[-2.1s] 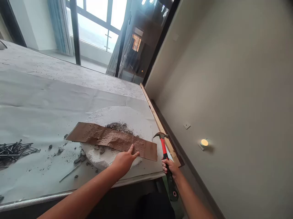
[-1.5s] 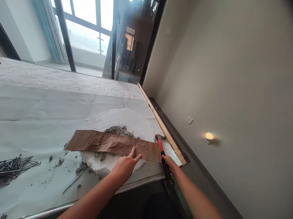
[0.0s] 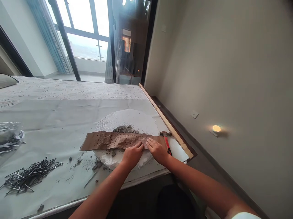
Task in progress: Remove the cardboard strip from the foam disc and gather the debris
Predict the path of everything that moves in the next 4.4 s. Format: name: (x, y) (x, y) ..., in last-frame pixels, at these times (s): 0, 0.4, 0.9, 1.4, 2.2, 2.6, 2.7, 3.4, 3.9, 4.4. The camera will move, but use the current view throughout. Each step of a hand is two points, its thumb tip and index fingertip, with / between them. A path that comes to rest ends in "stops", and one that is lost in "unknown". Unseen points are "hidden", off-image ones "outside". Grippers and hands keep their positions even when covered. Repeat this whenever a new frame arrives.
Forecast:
brown cardboard strip: (123, 142) (123, 140) (125, 139) (128, 140) (126, 141) (126, 141) (131, 146) stops
small bunch of nails: hidden hidden hidden hidden hidden hidden hidden (134, 178) (72, 181) (68, 178)
single metal nail: hidden hidden hidden hidden (146, 147) (152, 138) (154, 140) (136, 176) (140, 187) (140, 191)
left hand: (141, 151)/(144, 146) (140, 147)/(144, 143) (141, 144)/(142, 144) (141, 148)/(143, 148) (140, 153)/(145, 148) (141, 153)/(145, 151) (141, 151)/(144, 148) (136, 166)/(136, 167) (80, 174)/(80, 176) (71, 186)/(71, 182)
right hand: (150, 147)/(145, 143) (152, 145)/(147, 141) (148, 151)/(146, 150) (144, 147)/(147, 155) (145, 145)/(145, 147) (153, 132)/(151, 137) (156, 136)/(153, 141) (136, 170)/(135, 173) (136, 187)/(130, 185) (138, 192)/(132, 192)

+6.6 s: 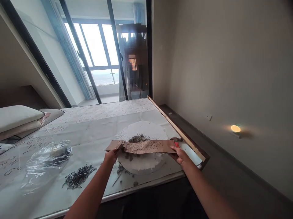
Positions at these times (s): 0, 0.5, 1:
brown cardboard strip: (142, 147) (146, 139) (154, 135)
left hand: (118, 148)/(115, 147) (118, 141)/(116, 139) (123, 135)/(123, 133)
right hand: (170, 147)/(171, 145) (176, 140)/(176, 138) (185, 135)/(184, 133)

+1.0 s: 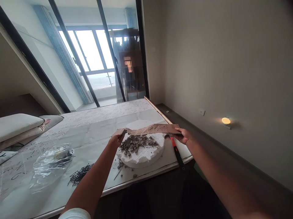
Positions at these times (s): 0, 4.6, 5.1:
left hand: (120, 132)/(120, 130) (176, 146)/(191, 152) (153, 162)/(155, 157)
right hand: (175, 128)/(174, 126) (181, 166)/(178, 153) (165, 166)/(164, 157)

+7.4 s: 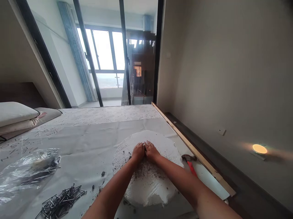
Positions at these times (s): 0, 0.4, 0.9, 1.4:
pile of gray debris: (145, 155) (145, 154) (145, 147) (145, 151)
left hand: (144, 146)/(145, 146) (145, 149)/(145, 143) (144, 146)/(144, 139) (130, 149)/(133, 145)
right hand: (144, 150)/(144, 143) (146, 157)/(145, 143) (148, 145)/(147, 137) (136, 184)/(129, 169)

